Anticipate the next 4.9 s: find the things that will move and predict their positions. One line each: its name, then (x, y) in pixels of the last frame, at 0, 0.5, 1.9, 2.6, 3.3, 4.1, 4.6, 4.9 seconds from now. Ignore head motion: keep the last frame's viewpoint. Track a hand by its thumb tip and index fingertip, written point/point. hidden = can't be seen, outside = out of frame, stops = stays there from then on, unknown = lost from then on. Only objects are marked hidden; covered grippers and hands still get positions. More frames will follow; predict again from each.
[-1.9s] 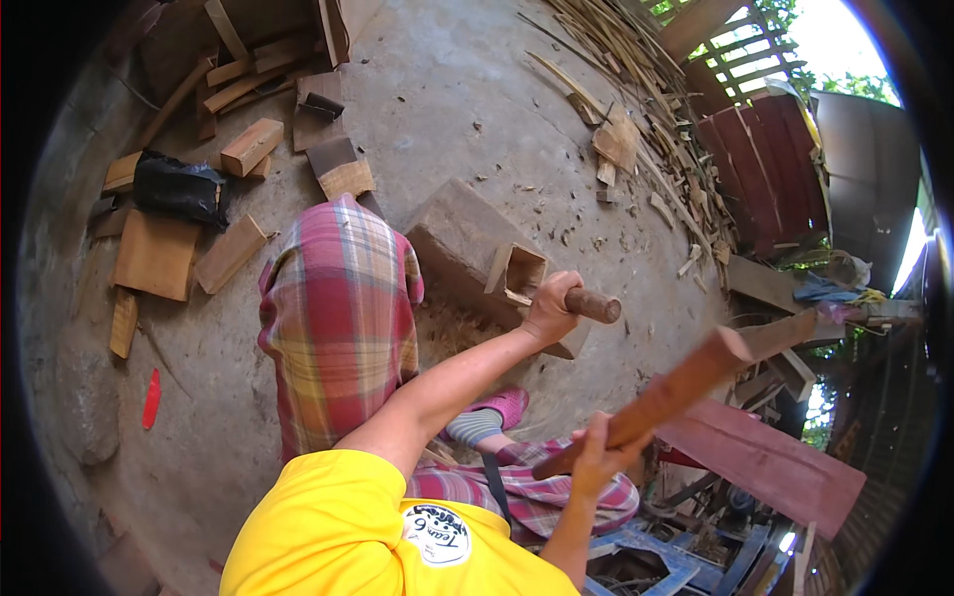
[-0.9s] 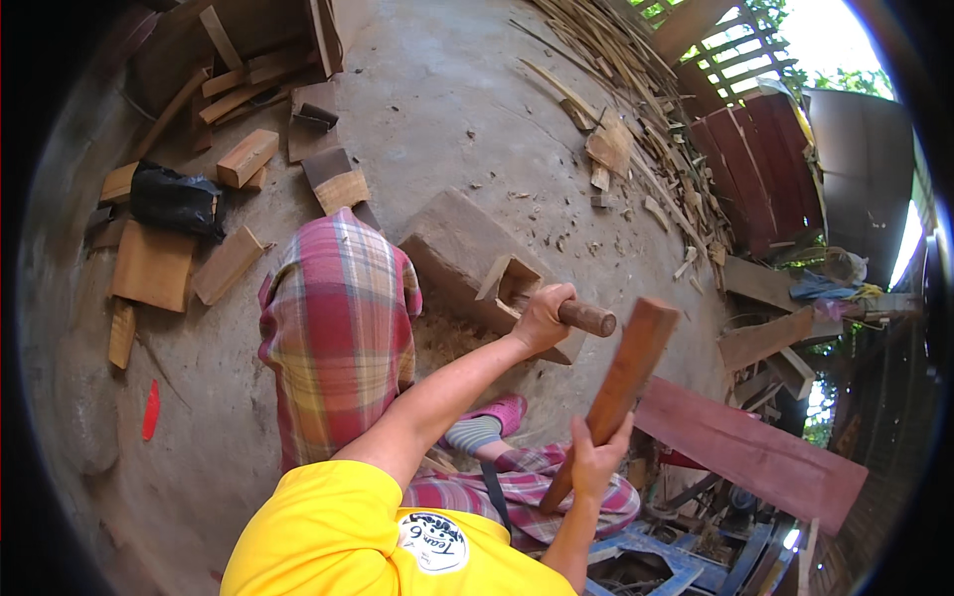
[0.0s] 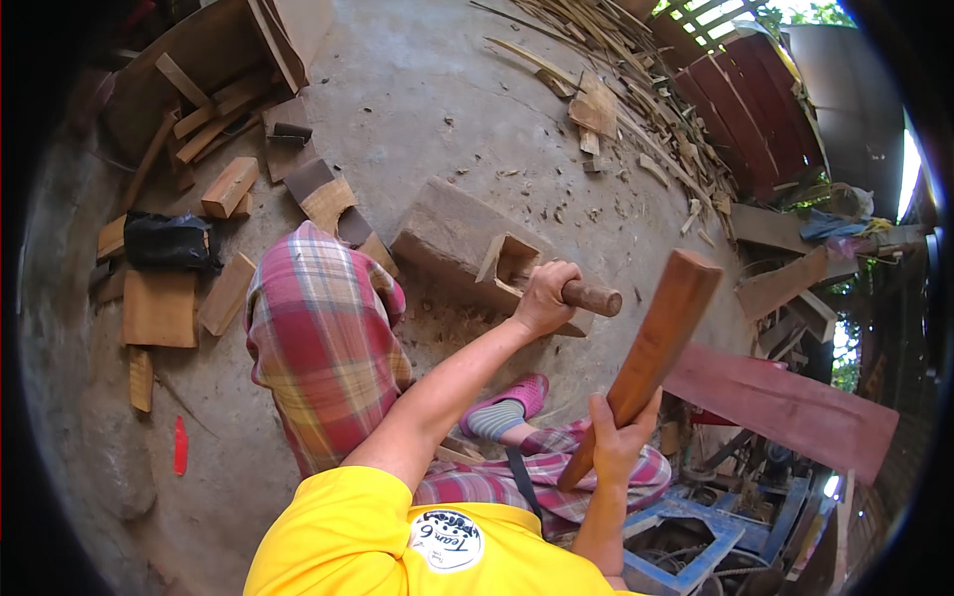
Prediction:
long reddish-brown wooden striking bar: (645, 367) (623, 367) (633, 378) (663, 378) (611, 377) (633, 369) (655, 378) (567, 374)
left hand: (574, 291)/(574, 281) (578, 287)/(584, 276) (572, 289)/(572, 281) (578, 287)/(576, 278) (583, 290)/(582, 277) (582, 274)/(573, 265) (598, 297)/(599, 282) (579, 283)/(577, 268)
right hand: (584, 390)/(622, 372) (588, 388)/(626, 371) (586, 395)/(630, 383) (609, 399)/(657, 385) (579, 395)/(636, 372) (594, 391)/(642, 371) (621, 390)/(657, 380) (550, 365)/(567, 357)

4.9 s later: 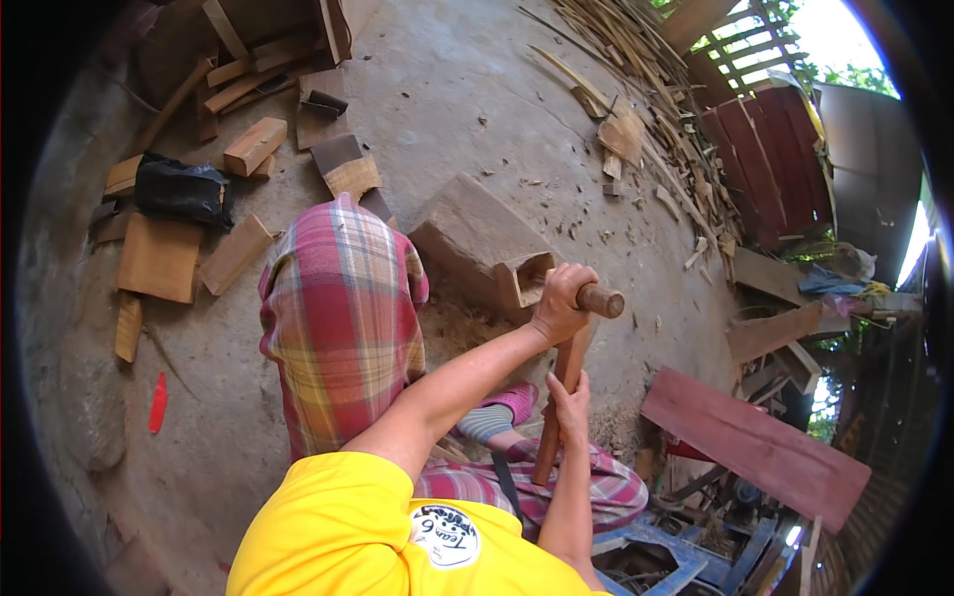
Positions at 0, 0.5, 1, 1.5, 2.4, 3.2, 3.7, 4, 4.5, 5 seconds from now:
chisel with round wooden handle: (586, 295) (593, 292) (587, 286) (581, 301) (588, 292) (589, 313) (591, 315) (597, 316) (592, 303) (591, 300)
long reddish-brown wooden striking bar: (563, 387) (539, 389) (515, 389) (584, 408) (616, 386) (619, 391) (611, 393) (689, 419) (654, 395) (663, 400)
left hand: (591, 301)/(592, 286) (600, 295)/(602, 283) (586, 285)/(594, 277) (585, 301)/(594, 290) (594, 298)/(595, 289) (590, 314)/(594, 304) (592, 313)/(597, 303) (596, 319)/(600, 308) (592, 309)/(594, 299) (593, 304)/(593, 293)
right hand: (549, 376)/(565, 370) (517, 397)/(539, 380) (497, 405)/(519, 379) (566, 408)/(582, 399) (568, 405)/(597, 393) (584, 409)/(618, 399) (565, 414)/(596, 400) (611, 431)/(650, 417) (611, 412)/(643, 405) (604, 411)/(645, 396)

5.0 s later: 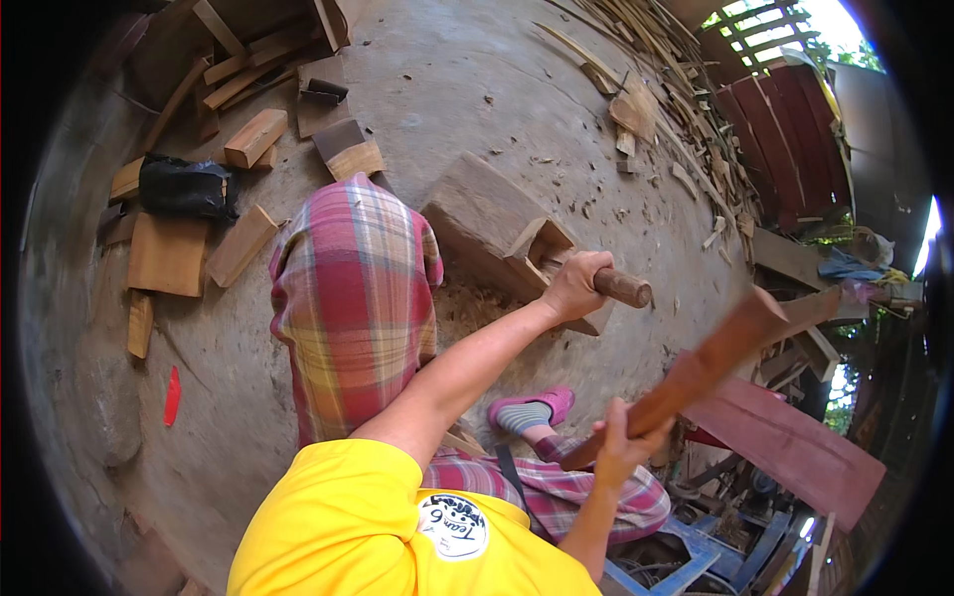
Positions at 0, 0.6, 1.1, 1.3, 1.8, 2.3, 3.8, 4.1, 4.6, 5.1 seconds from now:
long reddish-brown wooden striking bar: (678, 387) (642, 383) (659, 372) (652, 384) (588, 381) (610, 356) (641, 365) (667, 384) (682, 396) (700, 408)
left hand: (606, 285)/(605, 273) (607, 287)/(608, 275) (604, 276)/(599, 262) (604, 282)/(603, 271) (623, 273)/(607, 266) (626, 266)/(611, 257) (605, 269)/(601, 259) (609, 278)/(614, 269) (598, 281)/(603, 270) (601, 286)/(603, 279)
right hand: (616, 398)/(659, 383) (594, 399)/(633, 386) (605, 398)/(649, 389) (615, 397)/(660, 392) (569, 375)/(591, 371) (581, 367)/(609, 359) (598, 380)/(647, 371) (614, 406)/(650, 397) (610, 414)/(653, 406) (628, 411)/(671, 406)

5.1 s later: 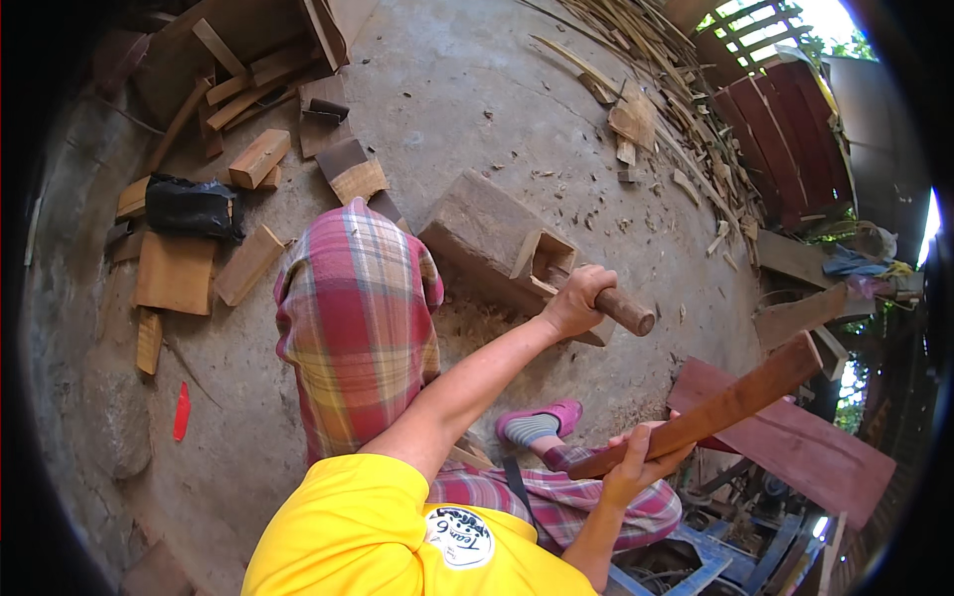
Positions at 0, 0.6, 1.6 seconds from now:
long reddish-brown wooden striking bar: (705, 416) (627, 387) (647, 376)
right hand: (633, 422)/(677, 415) (586, 411)/(618, 398) (604, 408)/(635, 396)

